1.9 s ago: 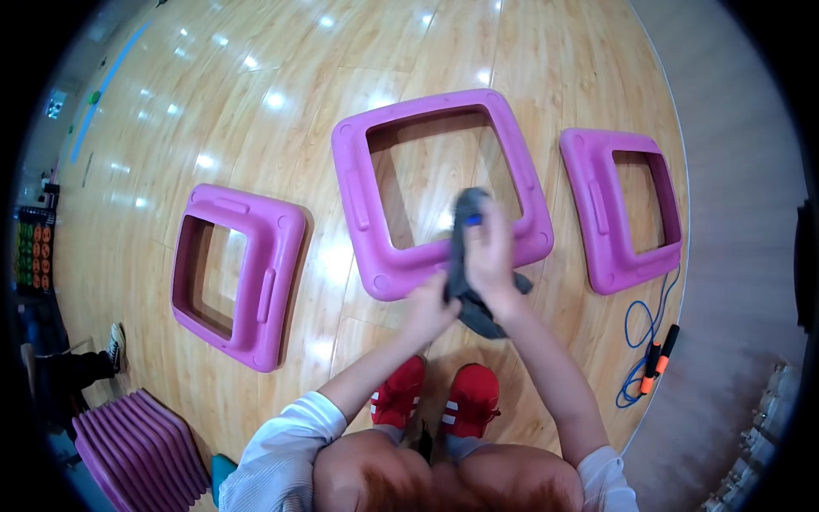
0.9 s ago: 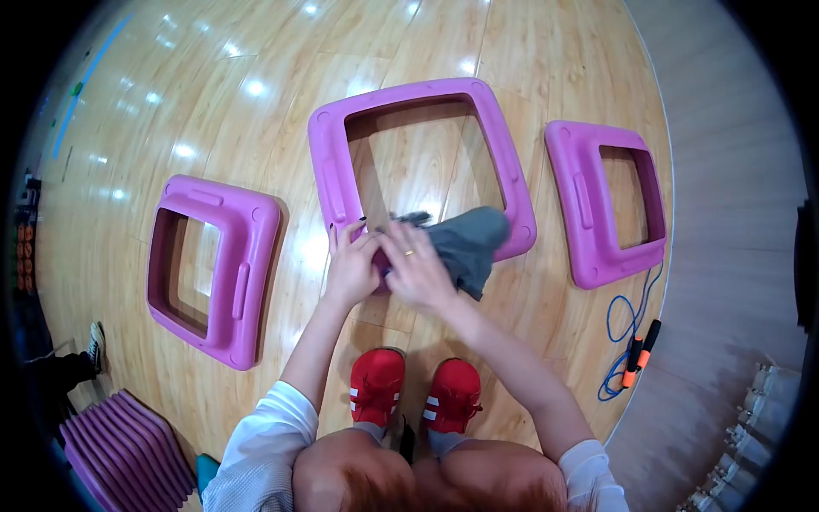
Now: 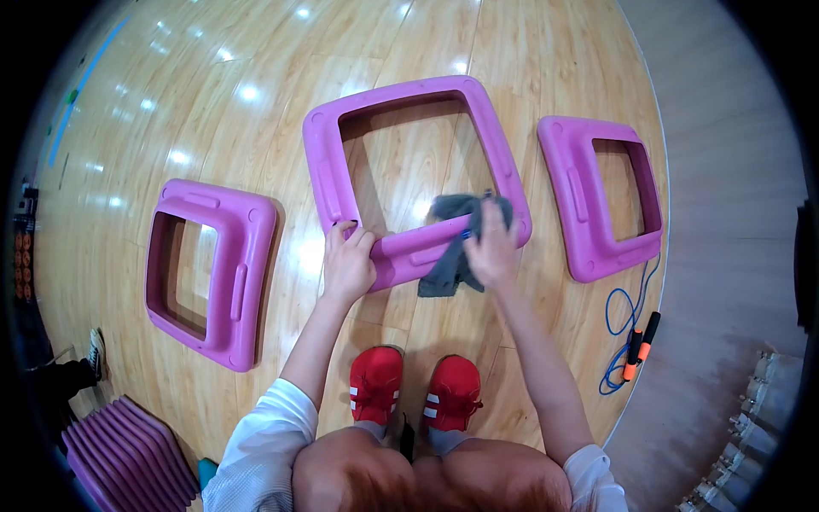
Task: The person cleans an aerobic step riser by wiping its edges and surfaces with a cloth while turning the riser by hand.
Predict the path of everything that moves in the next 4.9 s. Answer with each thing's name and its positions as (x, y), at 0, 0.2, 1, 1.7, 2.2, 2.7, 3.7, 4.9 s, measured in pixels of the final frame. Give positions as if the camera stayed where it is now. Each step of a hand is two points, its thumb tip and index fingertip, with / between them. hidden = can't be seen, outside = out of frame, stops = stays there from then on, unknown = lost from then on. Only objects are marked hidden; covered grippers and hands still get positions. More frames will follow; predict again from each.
dark gray cloth: (461, 241) (473, 232) (455, 241) (413, 248) (398, 244) (402, 257) (389, 260) (380, 270)
left hand: (365, 255)/(375, 239) (367, 254)/(377, 239) (410, 264)/(427, 230) (375, 302)/(377, 292) (374, 276)/(370, 257) (384, 264)/(372, 273) (392, 292)/(386, 282) (352, 273)/(348, 250)
right hand: (467, 234)/(486, 201) (435, 248)/(452, 211) (437, 274)/(427, 243) (383, 284)/(389, 242) (394, 291)/(382, 267) (442, 276)/(456, 266) (404, 276)/(398, 269) (382, 299)/(367, 276)

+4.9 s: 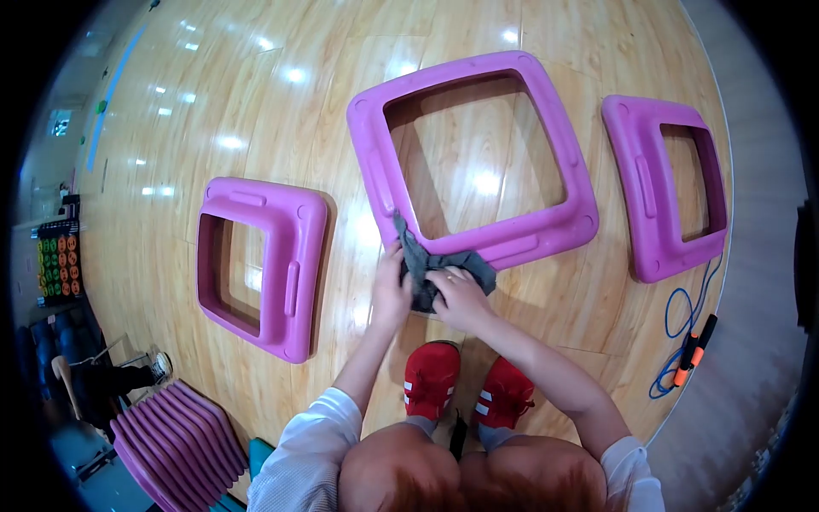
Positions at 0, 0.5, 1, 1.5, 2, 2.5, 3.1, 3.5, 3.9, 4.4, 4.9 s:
purple step riser: (472, 160) (472, 160) (472, 160) (472, 160) (472, 160) (477, 166) (475, 161) (458, 164) (462, 148) (456, 147) (467, 174)
dark gray cloth: (438, 269) (435, 285) (424, 289) (419, 285) (417, 283) (516, 273) (535, 240) (465, 254) (440, 236) (501, 214) (473, 259)
left hand: (408, 272)/(403, 248) (392, 305)/(386, 292) (365, 276)/(368, 282) (360, 267)/(363, 271) (372, 265)/(373, 267) (447, 240)/(446, 229) (456, 247)/(461, 232) (384, 204)/(392, 198) (369, 155)/(375, 151) (476, 244)/(464, 220) (431, 271)/(427, 256)
right hand: (440, 299)/(424, 275) (437, 309)/(412, 288) (428, 325)/(408, 294) (421, 326)/(410, 290) (428, 297)/(407, 284) (537, 273)/(542, 258) (530, 229)/(539, 206) (469, 256)/(476, 236) (467, 252)/(458, 244) (533, 167)/(530, 156) (517, 236)/(517, 226)

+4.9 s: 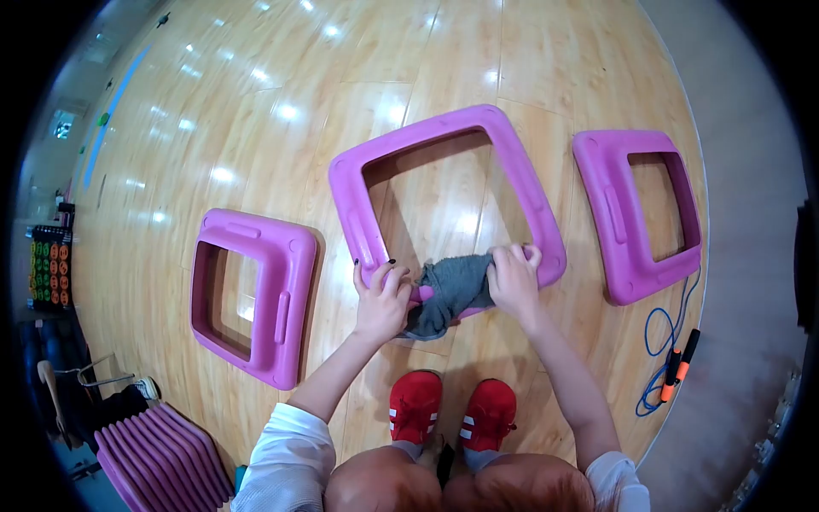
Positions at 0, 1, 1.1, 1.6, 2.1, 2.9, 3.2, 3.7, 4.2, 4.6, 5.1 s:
purple step riser: (447, 214) (448, 193) stops
dark gray cloth: (450, 289) (456, 276) (434, 283) (407, 270) (440, 270) (401, 282) (410, 278) (458, 286) (401, 283) (476, 279) (478, 275)
left hand: (412, 302)/(408, 287) (448, 304)/(441, 286) (434, 307)/(431, 292) (392, 284)/(383, 252) (485, 290)/(484, 252) (365, 304)/(367, 280) (385, 295)/(385, 278) (439, 311)/(445, 289) (380, 296)/(375, 279) (474, 310)/(485, 282) (442, 305)/(448, 281)
right hand: (490, 267)/(490, 259) (449, 298)/(450, 260) (439, 300)/(431, 264) (404, 266)/(397, 238) (495, 267)/(502, 236) (403, 307)/(398, 280) (422, 296)/(415, 278) (482, 301)/(484, 280) (414, 304)/(406, 289) (502, 287)/(505, 272) (492, 281)/(502, 267)

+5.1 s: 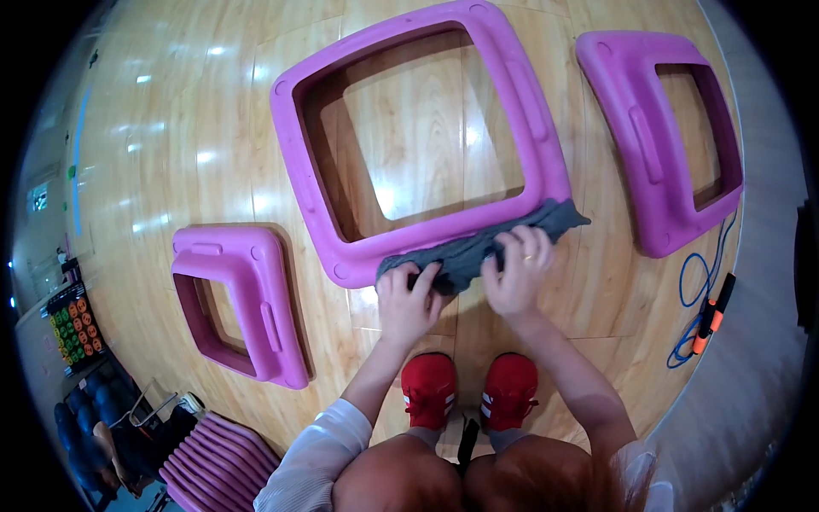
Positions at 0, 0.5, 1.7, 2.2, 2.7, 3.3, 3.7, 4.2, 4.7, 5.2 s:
dark gray cloth: (471, 251) (450, 275) (470, 244) (470, 257) (418, 246) (415, 285) (384, 270) (337, 287) (381, 272) (393, 257)
left hand: (433, 292)/(433, 265) (425, 299)/(422, 289) (464, 256)/(458, 238) (469, 273)/(462, 264) (396, 252)/(385, 245) (402, 300)/(386, 295) (377, 285)/(359, 279) (323, 294)/(311, 299) (354, 296)/(346, 294) (404, 268)/(386, 266)
right hand: (490, 257)/(501, 239) (469, 290)/(474, 285) (491, 229)/(498, 217) (489, 254)/(493, 248) (436, 232)/(444, 230) (428, 282)/(436, 287) (389, 273)/(387, 264) (348, 279)/(348, 271) (346, 292)/(340, 279) (420, 248)/(413, 234)

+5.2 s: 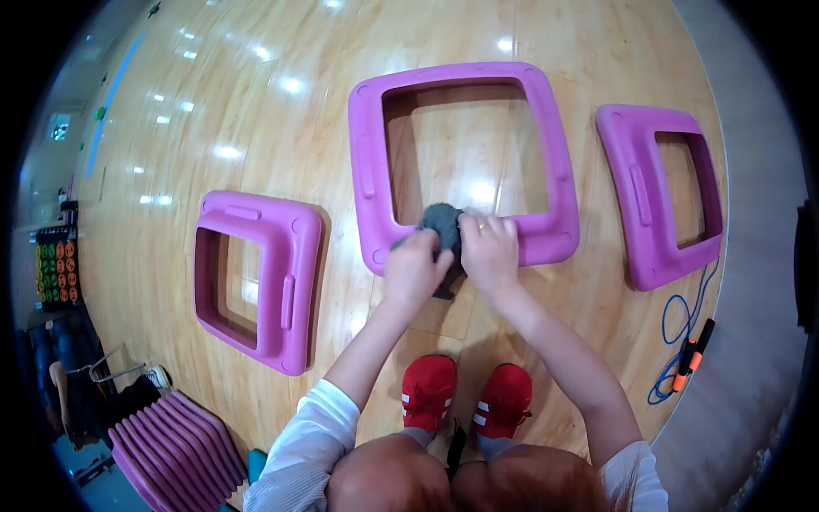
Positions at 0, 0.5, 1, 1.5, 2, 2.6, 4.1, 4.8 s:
purple step riser: (463, 164) (463, 164) (463, 164) (460, 171) (455, 208) (454, 195) (439, 170) (439, 170)
dark gray cloth: (442, 239) (518, 242) (551, 250) (548, 272) (507, 334) (458, 319) (440, 288) (448, 296)
left hand: (447, 252)/(433, 247) (520, 253)/(503, 251) (495, 278)/(494, 261) (501, 252)/(505, 234) (448, 297)/(452, 288) (405, 262)/(403, 258) (396, 289)/(391, 280) (439, 290)/(439, 288)
right hand: (466, 235)/(463, 223) (547, 224)/(547, 219) (598, 225)/(598, 218) (551, 219)/(536, 205) (512, 297)/(510, 286) (450, 290)/(458, 281) (487, 282)/(488, 257) (456, 309)/(461, 285)

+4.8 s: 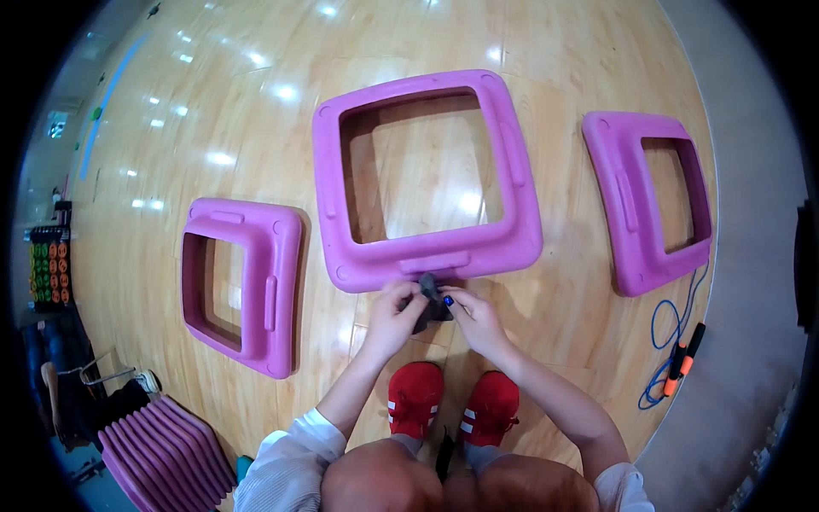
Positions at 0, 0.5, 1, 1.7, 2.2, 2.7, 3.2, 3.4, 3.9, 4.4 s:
dark gray cloth: (431, 302) (421, 300) (431, 291) (436, 250) stops
left hand: (422, 296)/(422, 294) (441, 331)/(442, 298) (328, 306)/(342, 291) (438, 264)/(428, 228) (435, 229)/(423, 232) (438, 259)/(433, 230) (435, 230)/(424, 233) (438, 238)/(431, 216) (432, 253)/(430, 226) (433, 226)/(424, 232)
right hand: (440, 315)/(445, 292) (441, 304)/(448, 289) (539, 251)/(542, 235) (452, 259)/(453, 224) (449, 223)/(458, 223) (455, 247)/(455, 221) (451, 221)/(463, 224) (458, 235)/(464, 228) (457, 247)/(458, 227) (453, 223)/(462, 225)

